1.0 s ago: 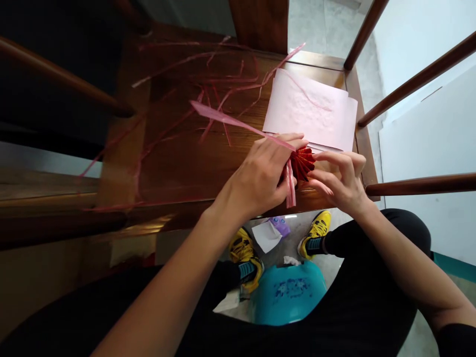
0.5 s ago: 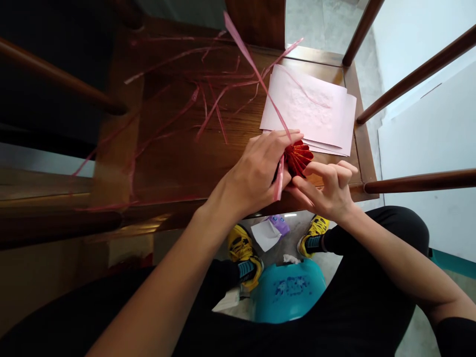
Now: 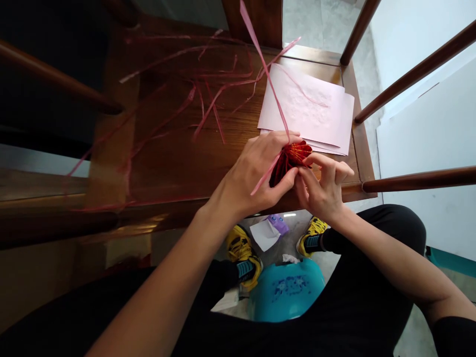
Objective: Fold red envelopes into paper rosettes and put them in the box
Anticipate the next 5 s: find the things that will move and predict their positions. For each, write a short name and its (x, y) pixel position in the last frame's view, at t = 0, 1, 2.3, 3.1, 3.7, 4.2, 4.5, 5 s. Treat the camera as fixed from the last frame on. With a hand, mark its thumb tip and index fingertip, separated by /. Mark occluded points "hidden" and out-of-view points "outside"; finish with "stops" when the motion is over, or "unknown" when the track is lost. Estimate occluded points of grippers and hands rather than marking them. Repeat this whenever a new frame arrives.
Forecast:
red paper rosette tied with pink string: (292, 158) (298, 155) (301, 163) (305, 163) stops
left hand: (292, 170)/(305, 142) (287, 172)/(310, 142) (308, 167)/(316, 146) (294, 168)/(319, 145) (303, 173)/(320, 147) (297, 169)/(320, 149) (307, 171)/(320, 149) (303, 171)/(325, 146)
right hand: (298, 171)/(296, 173) (296, 165)/(299, 171) (307, 184)/(303, 188) (307, 177)/(301, 170) (301, 179)/(293, 169) (315, 174)/(307, 170) (304, 173)/(297, 158) (298, 190)/(299, 180)

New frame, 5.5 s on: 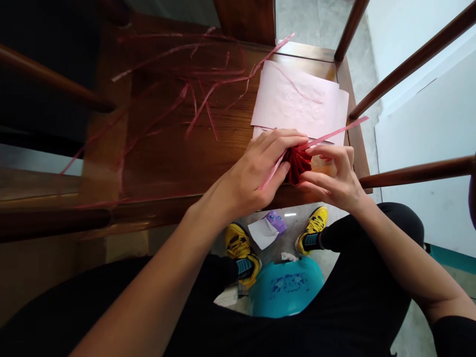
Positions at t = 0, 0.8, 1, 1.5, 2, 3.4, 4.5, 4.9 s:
right hand: (299, 185)/(298, 177) (290, 179)/(284, 173) (297, 187)/(300, 176) (299, 178)/(300, 184) (286, 195)/(295, 184) (308, 177)/(302, 174) (299, 175)/(293, 164) (297, 175)/(290, 168)

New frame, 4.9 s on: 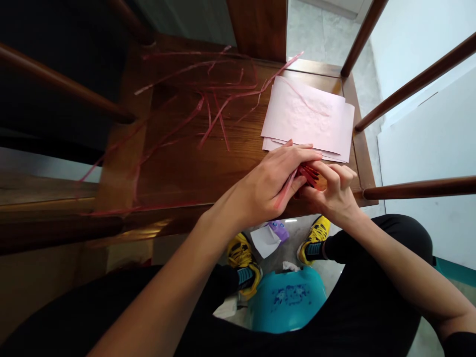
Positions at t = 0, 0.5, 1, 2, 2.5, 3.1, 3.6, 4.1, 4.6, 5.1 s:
left hand: (303, 177)/(325, 161) (299, 178)/(320, 156) (299, 178)/(324, 161) (300, 197)/(327, 157) (306, 184)/(320, 157) (305, 183)/(320, 154) (300, 181)/(320, 152) (303, 179)/(320, 152) stops
right hand: (304, 184)/(298, 178) (316, 189)/(310, 186) (317, 185)/(307, 184) (307, 182)/(290, 169) (307, 187)/(300, 171) (316, 184)/(309, 183) (311, 180)/(295, 170) (308, 187)/(298, 180) (315, 179)/(307, 168) (314, 180)/(309, 166)

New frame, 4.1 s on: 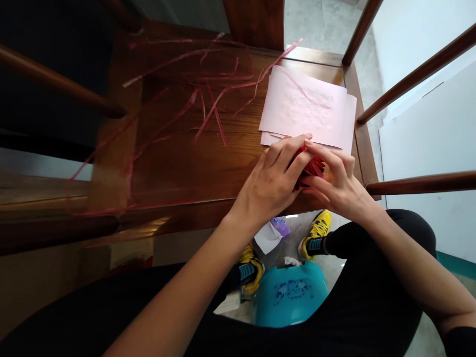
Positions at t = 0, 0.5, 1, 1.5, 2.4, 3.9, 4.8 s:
right hand: (309, 184)/(299, 176) (316, 175)/(307, 164) (316, 176)/(310, 162) (319, 176)/(313, 172) (311, 174)/(297, 162) (316, 179)/(314, 170) (308, 174)/(303, 167)

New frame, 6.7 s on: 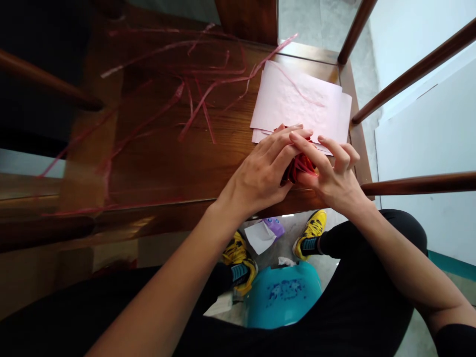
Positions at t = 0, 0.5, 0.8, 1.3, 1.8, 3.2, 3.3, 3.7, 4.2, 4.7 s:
left hand: (299, 171)/(318, 141) (302, 167)/(314, 142) (301, 166)/(316, 141) (303, 169)/(316, 134) (300, 171)/(316, 136) (298, 166)/(310, 135) (297, 165)/(309, 133) (300, 166)/(314, 136) (297, 168)/(314, 140) (300, 171)/(287, 117)
right hand: (300, 171)/(290, 162) (310, 172)/(307, 171) (310, 169)/(301, 164) (301, 174)/(296, 168) (304, 172)/(301, 172) (306, 172)/(297, 162) (305, 171)/(297, 161) (299, 166)/(289, 146) (305, 172)/(299, 165) (300, 170)/(323, 110)

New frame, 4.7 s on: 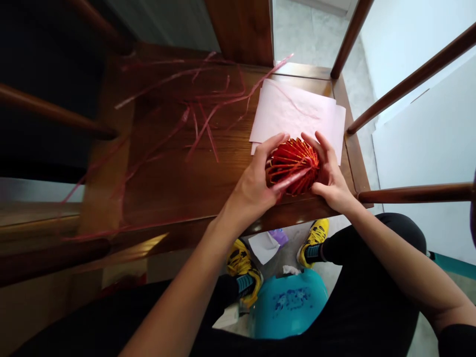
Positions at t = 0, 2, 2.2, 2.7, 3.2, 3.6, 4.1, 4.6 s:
red paper rosette tied with pink string: (294, 167) (249, 200) (242, 199) (258, 203) (268, 200) (269, 197) (264, 199) (265, 199)
left hand: (299, 183)/(284, 134) (236, 189)/(265, 186) (234, 190)/(263, 190) (248, 205)/(273, 189) (254, 206)/(279, 190) (251, 203)/(276, 187) stops
right hand: (298, 182)/(317, 125) (291, 343)/(294, 327) (272, 232)/(261, 237) (277, 222)/(263, 227) (273, 215)/(260, 223) (273, 207)/(261, 215) (272, 219)/(273, 219) (277, 211)/(270, 214)

